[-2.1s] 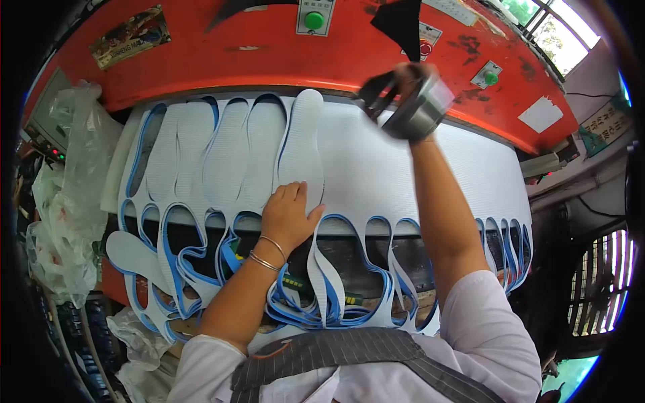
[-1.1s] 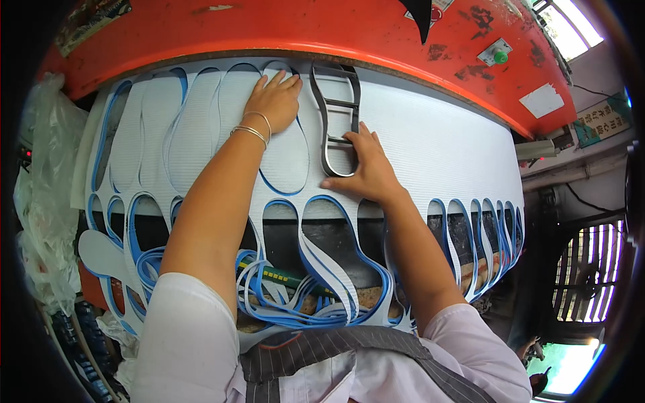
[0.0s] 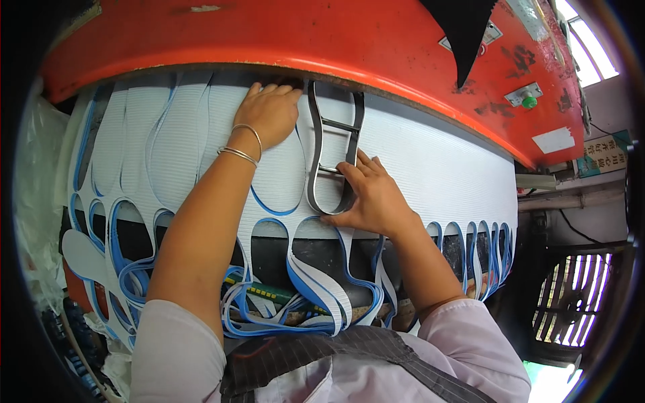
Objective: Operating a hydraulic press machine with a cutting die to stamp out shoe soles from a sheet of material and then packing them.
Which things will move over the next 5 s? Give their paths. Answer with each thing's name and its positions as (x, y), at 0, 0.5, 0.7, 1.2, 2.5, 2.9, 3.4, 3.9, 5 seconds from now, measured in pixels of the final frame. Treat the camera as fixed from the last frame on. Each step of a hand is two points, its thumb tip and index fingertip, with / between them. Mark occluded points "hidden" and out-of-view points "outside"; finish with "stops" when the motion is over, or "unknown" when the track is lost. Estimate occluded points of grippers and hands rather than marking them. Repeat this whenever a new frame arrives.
sole-shaped metal cutting die: (334, 144) (334, 155) (333, 155) (331, 160) hidden hidden (389, 257) (377, 317) (521, 224)
white and blue foam sheet: (302, 201) (302, 201) (302, 201) (298, 203) (342, 240) (333, 222) (338, 265) stops
sliding press table with black cutting board: (317, 262) (317, 262) (317, 262) (316, 262) (415, 219) (415, 260) (406, 386) stops
left hand: (291, 103)/(296, 92) (293, 109)/(289, 111) (292, 109)/(288, 112) (278, 105)/(270, 97) (401, 281)/(357, 277) (392, 311)/(350, 312) (380, 320)/(376, 313) (369, 353)/(364, 349) (383, 343)/(349, 322)
right hand: (331, 219)/(342, 166) (320, 220)/(337, 167) (324, 220)/(340, 169) (313, 213)/(325, 150) (439, 290)/(442, 265) (428, 320)/(433, 291) (390, 317)/(388, 305) (382, 348)/(379, 349) (539, 226)/(542, 219)

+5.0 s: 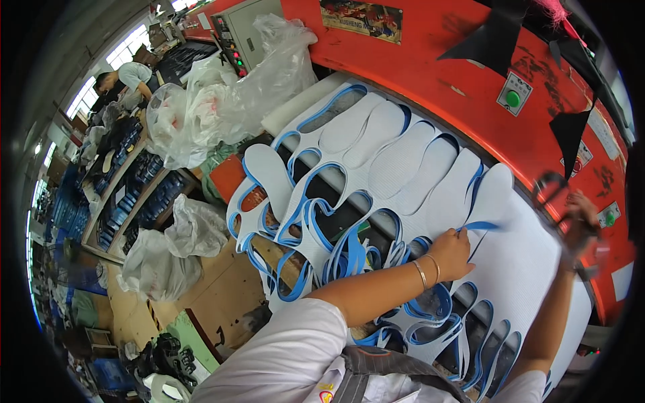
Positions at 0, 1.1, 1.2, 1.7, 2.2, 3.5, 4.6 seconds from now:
sole-shaped metal cutting die: (566, 222) (521, 243) (523, 239) (508, 222) (507, 224) hidden (516, 241)
left hand: (472, 269)/(465, 242) (493, 201)/(499, 190) (491, 209)/(498, 198) (481, 223)/(489, 212) (480, 226)/(490, 214) (528, 227)/(517, 226) (492, 297)/(495, 288)
right hand: (571, 212)/(572, 207) (495, 288)/(516, 266) (496, 281)/(515, 261) (483, 265)/(507, 244) (482, 268)/(505, 246) (571, 275)/(575, 271) (513, 270)/(517, 254)

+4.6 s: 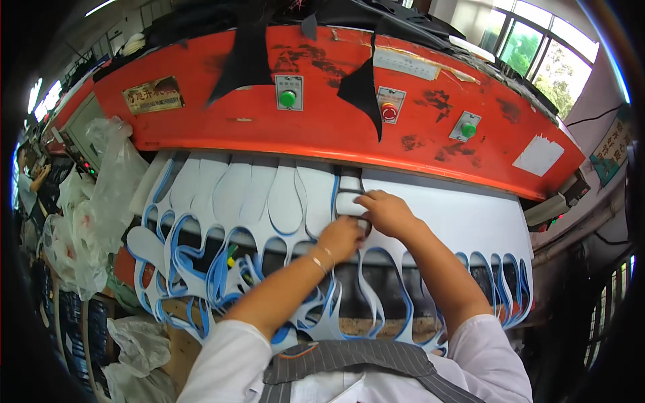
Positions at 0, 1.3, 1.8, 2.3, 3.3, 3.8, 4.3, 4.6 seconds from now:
sole-shaped metal cutting die: (350, 193) (447, 202) (442, 223) (389, 192) (382, 201) (391, 180) stops
white and blue foam sheet: (328, 232) (328, 232) (328, 232) (328, 232) (328, 232) (354, 222) (379, 201) (373, 224)
sliding press table with black cutting board: (348, 287) (348, 287) (348, 287) (348, 287) (348, 287) (372, 252) (389, 196) (376, 201)
left hand: (362, 246)/(359, 238) (358, 222)/(346, 199) (356, 159)/(343, 155) (354, 168)/(353, 161) (357, 181)/(360, 170) (353, 183)/(348, 181) (312, 103)/(304, 116) (400, 231)/(389, 233)
right hand: (363, 217)/(359, 203) (457, 186)/(461, 180) (435, 279)/(442, 243) (382, 234)/(392, 205) (376, 248)/(387, 220) (396, 203)/(408, 168) (469, 101)/(488, 94) (415, 247)/(418, 234)

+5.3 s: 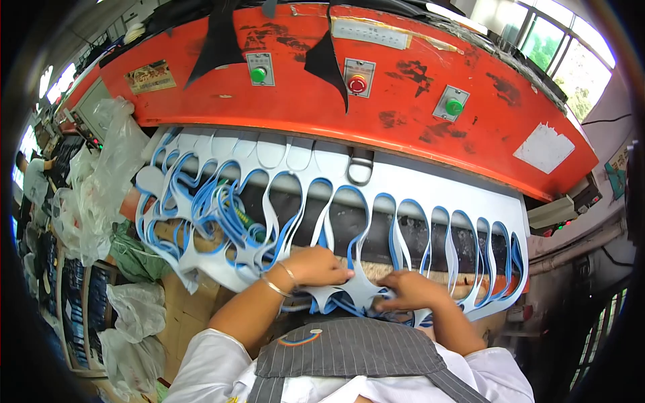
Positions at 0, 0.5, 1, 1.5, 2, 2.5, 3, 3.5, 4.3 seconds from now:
sole-shaped metal cutting die: (360, 166) (350, 191) (350, 193) (354, 193) (485, 168) (452, 225) (409, 194) (392, 197) (394, 188)
white and blue foam sheet: (338, 212) (311, 211) (311, 211) (311, 211) (311, 211) (311, 211) (311, 211) (311, 211) (357, 209)
sliding press table with black cutting board: (345, 227) (296, 251) (296, 251) (296, 251) (296, 251) (296, 251) (296, 251) (296, 251) (356, 264)
left hand: (352, 277)/(327, 277) (348, 244)/(343, 239) (358, 249)/(354, 245) (362, 250)/(346, 210) (382, 237)/(364, 223) (383, 181)/(384, 170) (376, 183)/(379, 170) (365, 216)/(371, 201) (371, 196)/(372, 176)
right hand: (382, 307)/(381, 284) (353, 244)/(356, 238) (361, 208)/(351, 197) (352, 199)/(348, 196) (486, 155)/(483, 153) (451, 238)/(460, 211) (404, 237)/(415, 217) (383, 246)/(397, 214) (393, 222)/(411, 183)

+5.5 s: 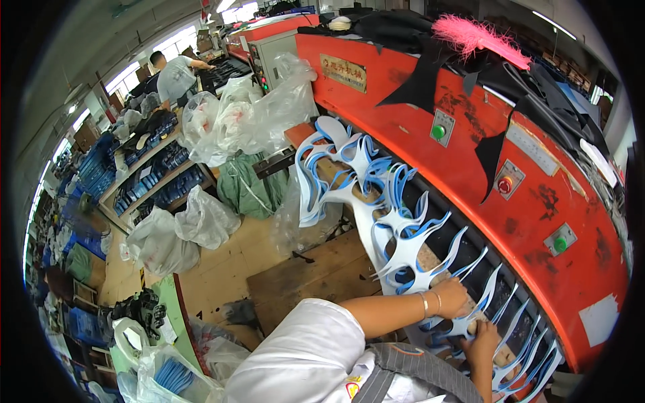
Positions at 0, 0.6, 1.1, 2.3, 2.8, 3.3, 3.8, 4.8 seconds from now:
sole-shaped metal cutting die: hidden (487, 261) (488, 243) (526, 246) (541, 305) (553, 295) (537, 272) (509, 248)
white and blue foam sheet: (423, 257) (412, 243) (444, 275) stops
sliding press table with black cutting board: (453, 252) (401, 263) (417, 312) stops
left hand: (464, 313)/(455, 304) (451, 309)/(445, 303) (469, 289)/(468, 282) (479, 272)/(483, 247) (489, 266)/(489, 245) (519, 228)/(512, 218) (502, 238)/(505, 229) (492, 237)/(499, 227)
right hand: (461, 343)/(478, 324) (457, 355)/(466, 342) (475, 294)/(481, 286) (528, 229)/(531, 226) (544, 304)/(544, 299) (533, 328)/(548, 312) (507, 302)/(523, 288) (480, 287)/(497, 268)

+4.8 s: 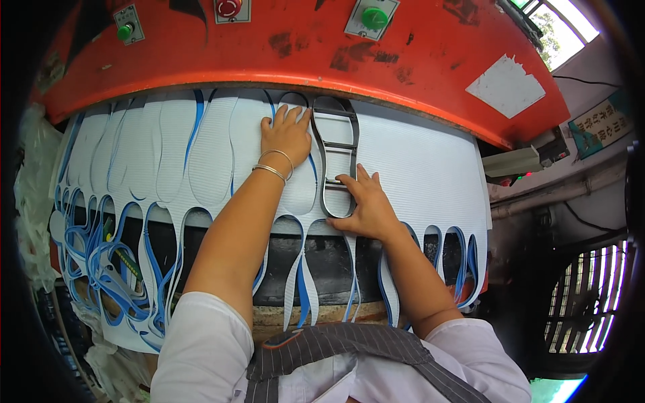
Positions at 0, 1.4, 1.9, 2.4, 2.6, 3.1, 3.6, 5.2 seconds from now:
sole-shaped metal cutting die: (336, 156) hidden hidden (368, 237) (350, 241) (310, 282) (317, 272) (404, 227)
white and blue foam sheet: (277, 207) (277, 207) (279, 232) (255, 181) stops
sliding press table with black cutting board: (282, 270) (282, 270) (291, 226) (196, 386) stops
left hand: (303, 133)/(306, 110) (107, 191)/(75, 174) (377, 310)/(356, 301) (366, 316)/(346, 305) (346, 299)/(344, 286) (323, 337)/(315, 331) (331, 335)/(324, 332) (364, 202)/(369, 182)
right hand: (335, 223)/(341, 177) (431, 209)/(450, 177) (398, 295)/(395, 287) (391, 365)/(382, 330) (362, 302)/(361, 290) (338, 329)/(336, 328) (312, 261)/(304, 257) (393, 280)/(410, 244)

